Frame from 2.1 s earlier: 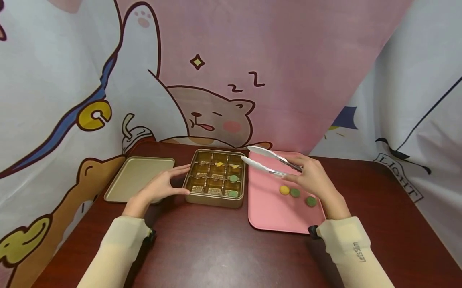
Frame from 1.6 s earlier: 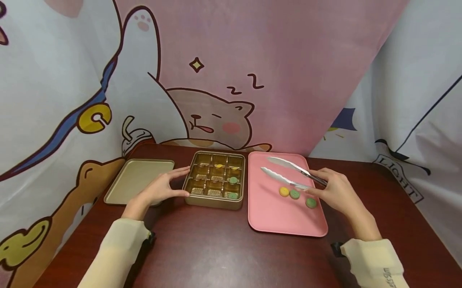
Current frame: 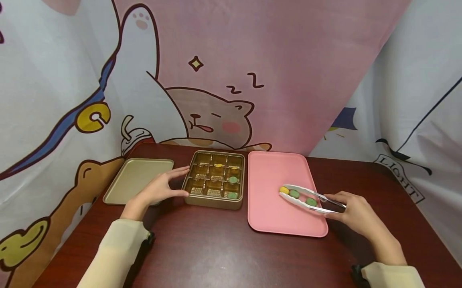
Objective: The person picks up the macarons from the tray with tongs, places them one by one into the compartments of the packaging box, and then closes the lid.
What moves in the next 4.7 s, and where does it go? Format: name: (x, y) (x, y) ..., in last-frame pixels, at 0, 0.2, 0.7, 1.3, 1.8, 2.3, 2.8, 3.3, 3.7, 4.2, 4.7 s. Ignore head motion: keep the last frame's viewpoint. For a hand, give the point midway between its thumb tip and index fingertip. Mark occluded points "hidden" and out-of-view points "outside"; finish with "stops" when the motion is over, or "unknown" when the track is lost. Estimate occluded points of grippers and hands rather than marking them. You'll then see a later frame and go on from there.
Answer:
metal tongs with white tips: (315, 202) (315, 202) (312, 200) (303, 191) (290, 184) (272, 180) (256, 178) (249, 177) (245, 176) (254, 175) (283, 177)
yellow macaron: (284, 190) (284, 191) (280, 188) (272, 181) (259, 174) (242, 172) (228, 172) (222, 171) (218, 171) (215, 178) (215, 178)
right hand: (331, 206) (331, 206) (327, 203) (318, 196) (305, 189) (289, 183) (273, 182) (265, 180) (261, 179) (270, 178) (300, 182)

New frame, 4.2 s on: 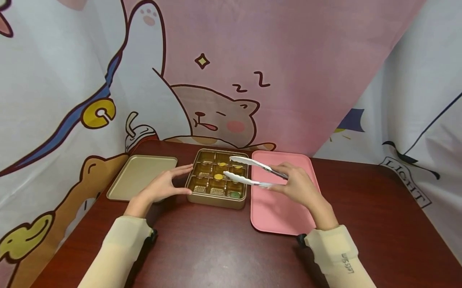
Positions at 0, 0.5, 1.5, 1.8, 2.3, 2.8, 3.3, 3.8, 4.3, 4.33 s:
metal tongs with white tips: (258, 174) (288, 177) (330, 204) (334, 210) (332, 213) (331, 213) (330, 211) stops
right hand: (275, 178) (304, 183) (346, 210) (349, 218) (349, 222) (347, 221) (347, 218) stops

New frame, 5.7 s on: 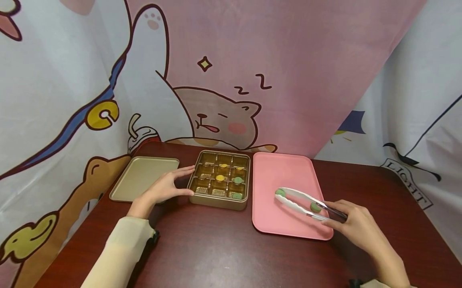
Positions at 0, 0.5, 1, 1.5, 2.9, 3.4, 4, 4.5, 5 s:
metal tongs with white tips: (312, 207) (296, 200) (269, 196) (248, 193) (318, 205) (345, 220) (350, 225) stops
green macaron: (280, 193) (265, 187) (238, 187) (219, 187) (217, 193) stops
right hand: (329, 213) (313, 206) (286, 200) (265, 196) (335, 212) (364, 232) (371, 237) (371, 235) (370, 233)

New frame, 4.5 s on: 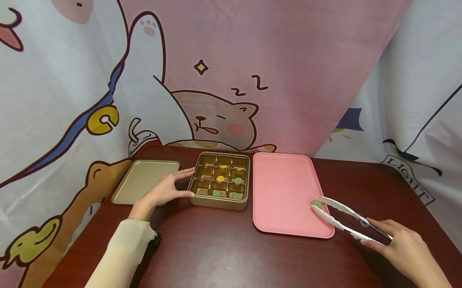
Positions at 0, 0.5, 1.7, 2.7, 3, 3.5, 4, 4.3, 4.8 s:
metal tongs with white tips: (350, 222) (350, 221) (333, 212) (301, 189) (281, 184) (240, 186) (231, 187) (246, 181) (283, 178)
green macaron: (317, 205) (317, 204) (301, 196) (269, 176) (250, 174) (212, 181) (205, 188) (202, 192) (202, 192)
right hand: (372, 232) (371, 231) (353, 223) (318, 196) (299, 190) (259, 190) (248, 189) (264, 186) (299, 184)

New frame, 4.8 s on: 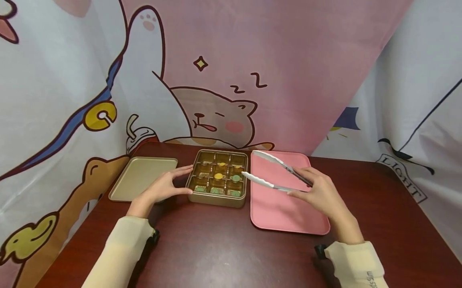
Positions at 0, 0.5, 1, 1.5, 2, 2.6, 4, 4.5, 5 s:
metal tongs with white tips: (281, 175) (305, 182) (316, 191) (322, 197) stops
right hand: (296, 182) (319, 188) (330, 197) (335, 200) (331, 190) (266, 178) (160, 208) (162, 208) (167, 202)

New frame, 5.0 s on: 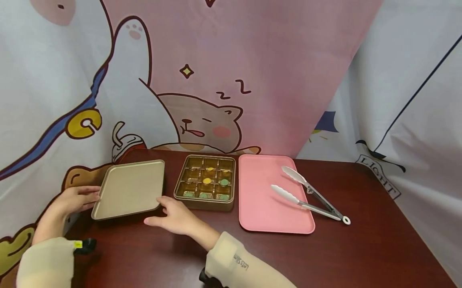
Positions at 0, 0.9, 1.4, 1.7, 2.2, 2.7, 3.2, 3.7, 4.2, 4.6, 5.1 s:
gold square box lid: (131, 189) (176, 147) (195, 150) (200, 151) (203, 156) (206, 164) (206, 172) (206, 177) stops
left hand: (103, 193) (148, 155) (167, 155) (170, 154) (174, 156) (181, 161) (184, 169) (184, 174) (185, 174) (185, 174) (185, 165)
right hand: (155, 208) (220, 151) (239, 150) (245, 150) (245, 150) (242, 157) (238, 167) (238, 174) (238, 175) (239, 175) (240, 164)

